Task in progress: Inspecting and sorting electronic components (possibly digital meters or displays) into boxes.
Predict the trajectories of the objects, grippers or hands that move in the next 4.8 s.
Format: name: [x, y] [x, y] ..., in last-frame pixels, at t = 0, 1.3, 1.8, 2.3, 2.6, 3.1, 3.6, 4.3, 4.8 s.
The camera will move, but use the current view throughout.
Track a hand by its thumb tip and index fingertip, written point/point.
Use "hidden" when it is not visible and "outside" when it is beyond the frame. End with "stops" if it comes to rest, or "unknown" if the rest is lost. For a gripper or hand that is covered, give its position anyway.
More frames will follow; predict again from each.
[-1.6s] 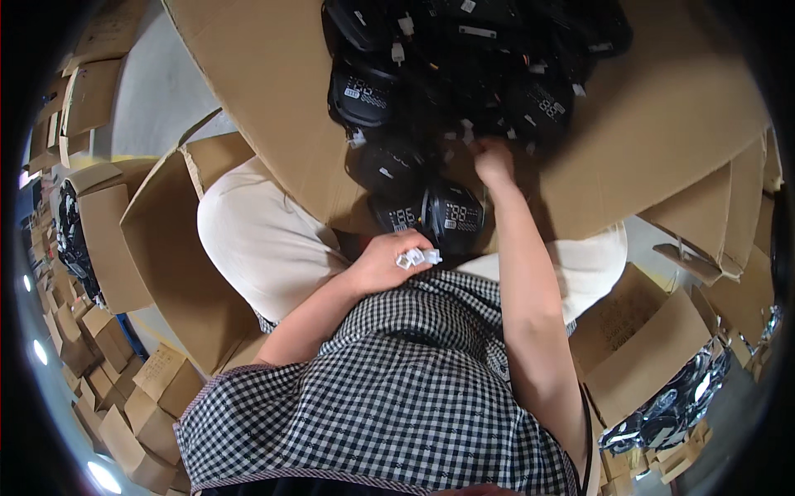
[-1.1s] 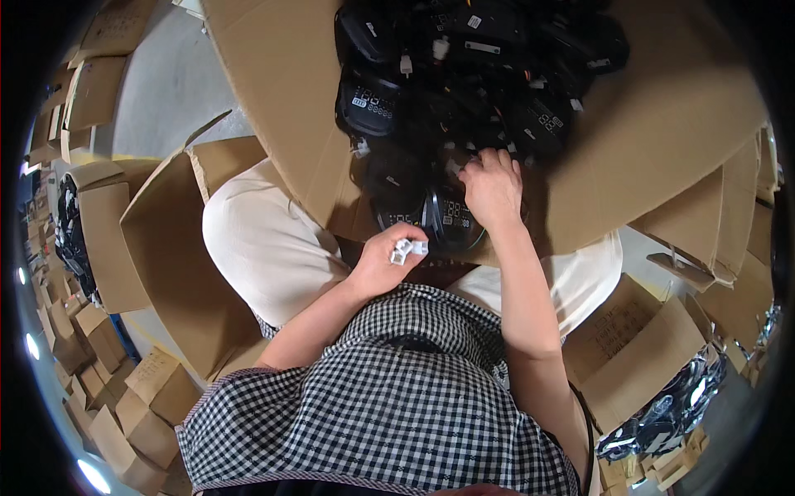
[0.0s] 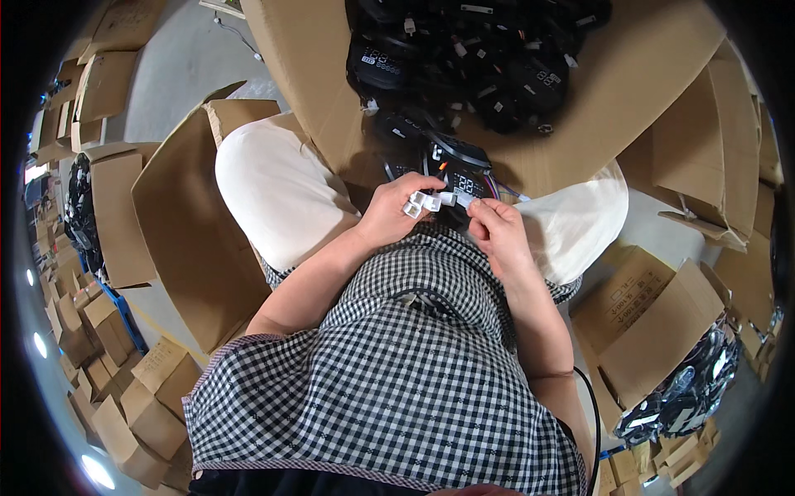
test cable with white plug and colored wires: [465, 200] [492, 151] [595, 196] [526, 175] [518, 168] [563, 80] [535, 51] [510, 158] [461, 223]
bunch of black digital meters with white connectors: [437, 171] [436, 186] [291, 157] [235, 48] [278, 60] [165, 79] [256, 267] hidden hidden
bunch of black digital meters with white connectors: hidden hidden hidden [427, 150] [427, 150] [427, 150] [427, 150] [438, 183] [434, 181]
left hand: [434, 206]/[438, 189] [439, 236]/[445, 218] [215, 201]/[183, 169] [205, 10]/[208, 12] [232, 46]/[230, 50] [104, 111]/[106, 108] [223, 227]/[205, 222] [450, 234]/[449, 215] [451, 233]/[452, 215]
right hand: [472, 203]/[469, 216] [495, 151]/[488, 161] [589, 201]/[570, 203] [533, 179]/[517, 185] [520, 175]/[513, 183] [565, 85]/[556, 86] [534, 55]/[528, 59] [514, 164]/[507, 170] [470, 226]/[470, 234]

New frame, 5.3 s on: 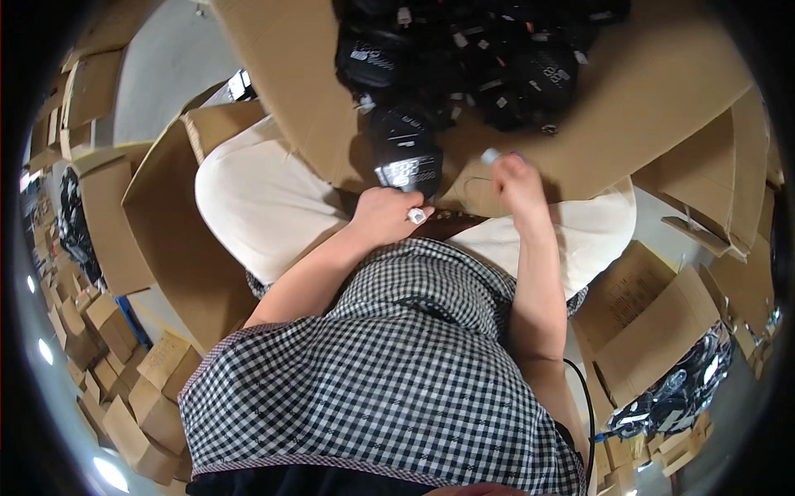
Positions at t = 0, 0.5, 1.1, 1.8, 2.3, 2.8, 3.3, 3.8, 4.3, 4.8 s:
test cable with white plug and colored wires: [491, 157] [474, 122] [446, 189] [478, 156] [498, 82] [547, 91] [419, 196] [459, 181] [448, 211] [446, 170]
bunch of black digital meters with white connectors: [409, 171] [417, 146] [438, 155] [439, 175] [451, 180] [448, 167] [433, 144] [434, 149] [432, 157] [420, 139]
left hand: [428, 213]/[411, 211] [423, 179]/[418, 168] [430, 195]/[433, 177] [437, 217]/[430, 205] [445, 211]/[432, 206] [440, 197]/[437, 194] [433, 190]/[440, 154] [428, 185]/[435, 176] [425, 206]/[436, 196] [422, 172]/[426, 160]
right hand: [492, 163]/[487, 172] [485, 137]/[482, 133] [453, 197]/[450, 206] [485, 160]/[486, 168] [504, 94]/[506, 91] [540, 90]/[535, 86] [425, 205]/[425, 195] [468, 187]/[472, 189] [455, 216]/[459, 229] [460, 177]/[463, 188]

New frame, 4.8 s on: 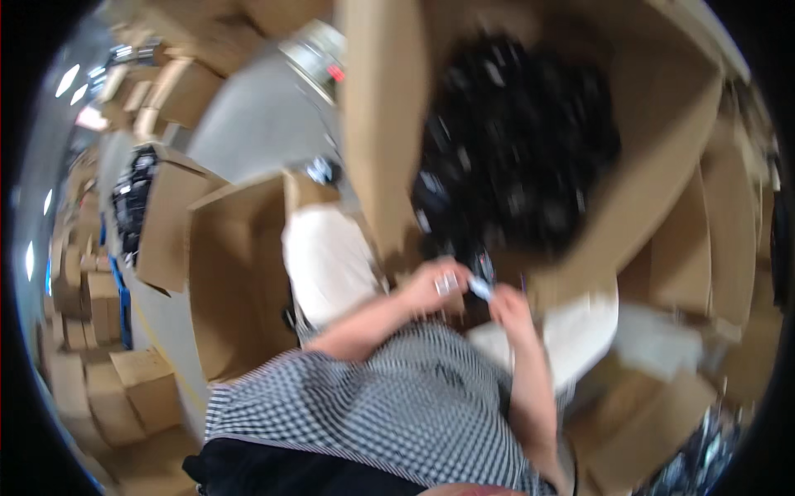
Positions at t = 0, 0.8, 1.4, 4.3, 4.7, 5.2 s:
test cable with white plug and colored wires: [482, 289] [507, 268] [514, 267] [581, 267] [650, 209] [603, 281]
bunch of black digital meters with white connectors: [465, 260] [278, 305] [174, 458] hidden hidden hidden
left hand: [463, 286]/[469, 277] [259, 278]/[259, 280] [117, 387]/[58, 345] unknown
right hand: [492, 296]/[493, 306] [509, 272]/[507, 277] [516, 272]/[512, 277] [580, 277]/[588, 264] [645, 206]/[638, 202] [594, 266]/[605, 258]

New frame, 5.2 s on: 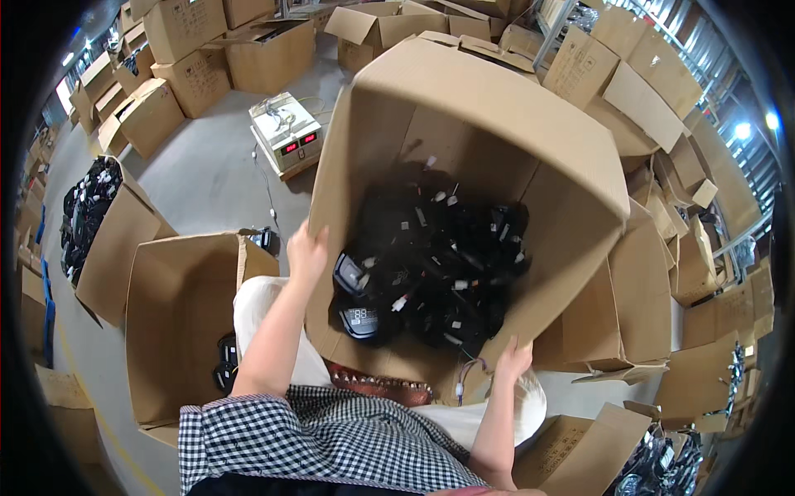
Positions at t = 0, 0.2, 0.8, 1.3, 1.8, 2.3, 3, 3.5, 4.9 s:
large open cardboard box of black meters: [453, 217] [447, 228] [447, 238] [430, 272] stops
test cable with white plug and colored wires: [524, 348] [539, 316] [553, 311] [371, 384] [406, 355] [415, 355] [392, 357] [385, 355] [379, 356]
bunch of black digital meters with white connectors: hidden hidden [366, 257] [366, 257] [379, 247] [380, 315] [372, 322] [373, 323] [391, 323]
left hand: [325, 229]/[320, 217] [326, 196]/[320, 185] [329, 176]/[320, 167] [336, 283]/[358, 288] [353, 234]/[358, 236] [378, 343]/[390, 330] [381, 362]/[392, 350] [374, 361]/[383, 351] [372, 353]/[378, 333]
right hand: [515, 336]/[525, 330] [522, 314]/[532, 308] [531, 312]/[545, 303] [383, 400]/[367, 395] [410, 363]/[413, 352] [418, 365]/[416, 365] [401, 362]/[403, 358] [394, 357]/[390, 354] [379, 363]/[375, 356]

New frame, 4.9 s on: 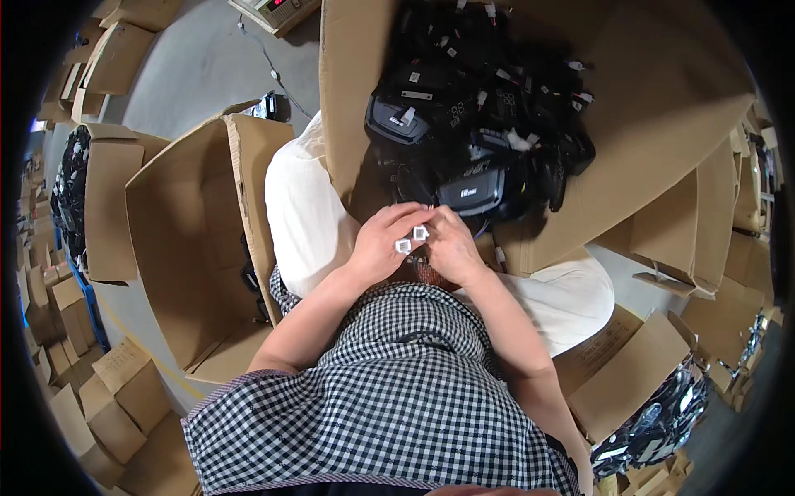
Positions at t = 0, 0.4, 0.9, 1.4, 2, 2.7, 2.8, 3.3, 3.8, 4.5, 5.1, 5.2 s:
test cable with white plug and colored wires: [426, 231] [444, 227] [477, 245] [461, 263] [489, 244] [465, 254] [436, 246] [452, 241] [462, 187] [450, 185] [473, 130] [463, 131]
bunch of black digital meters with white connectors: [441, 188] [421, 202] [404, 197] [426, 210] [423, 210] [424, 237] [413, 239] [423, 243] [422, 239] [419, 243] [423, 254] [427, 255]
left hand: [419, 230]/[424, 203] [415, 237]/[411, 225] [420, 262]/[430, 256] [441, 266]/[447, 256] [428, 257]/[434, 250] [427, 167]/[437, 169] [439, 159]/[450, 163] [432, 163]/[446, 156] [450, 189]/[451, 174] [451, 194]/[454, 182] [460, 218]/[456, 201] [459, 220]/[460, 202]
right hand: [427, 240]/[422, 231] [449, 237]/[445, 245] [478, 254]/[474, 267] [472, 272]/[474, 268] [487, 256]/[489, 257] [470, 261]/[471, 259] [445, 255]/[446, 248] [457, 248]/[454, 250] [467, 187]/[468, 200] [458, 182]/[462, 195] [479, 133]/[479, 132] [468, 133]/[470, 135]

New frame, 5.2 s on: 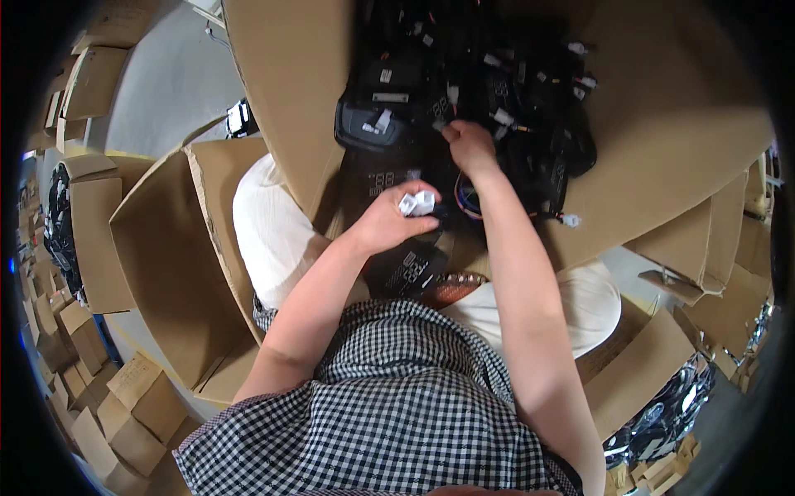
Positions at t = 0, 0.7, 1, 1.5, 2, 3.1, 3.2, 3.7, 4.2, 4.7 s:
test cable with white plug and colored wires: [441, 126] [430, 233] [446, 224] [428, 237] [516, 197] [424, 228] [422, 228] [420, 241] [449, 266] [431, 283]
bunch of black digital meters with white connectors: [407, 263] [407, 254] [408, 250] [415, 247] [218, 209] hidden hidden hidden hidden hidden
black digital meter with white connector: [504, 215] [504, 215] [504, 215] [504, 215] [504, 215] [479, 234] [475, 236] [466, 244] [462, 249] [440, 246]
left hand: [437, 225]/[438, 206] [424, 242]/[428, 228] [419, 229]/[424, 218] [411, 243]/[417, 235] [109, 274]/[115, 245] [222, 151]/[214, 136] [312, 175]/[319, 151] [422, 243]/[433, 238] [438, 276]/[443, 261] [426, 293]/[431, 278]
right hand: [446, 128]/[449, 129] [428, 242]/[418, 226] [453, 237]/[451, 237] [445, 251]/[442, 246] [515, 199]/[509, 198] [425, 241]/[426, 235] [422, 243]/[425, 237] [414, 262]/[418, 255] [451, 273]/[450, 276] [434, 287]/[438, 299]

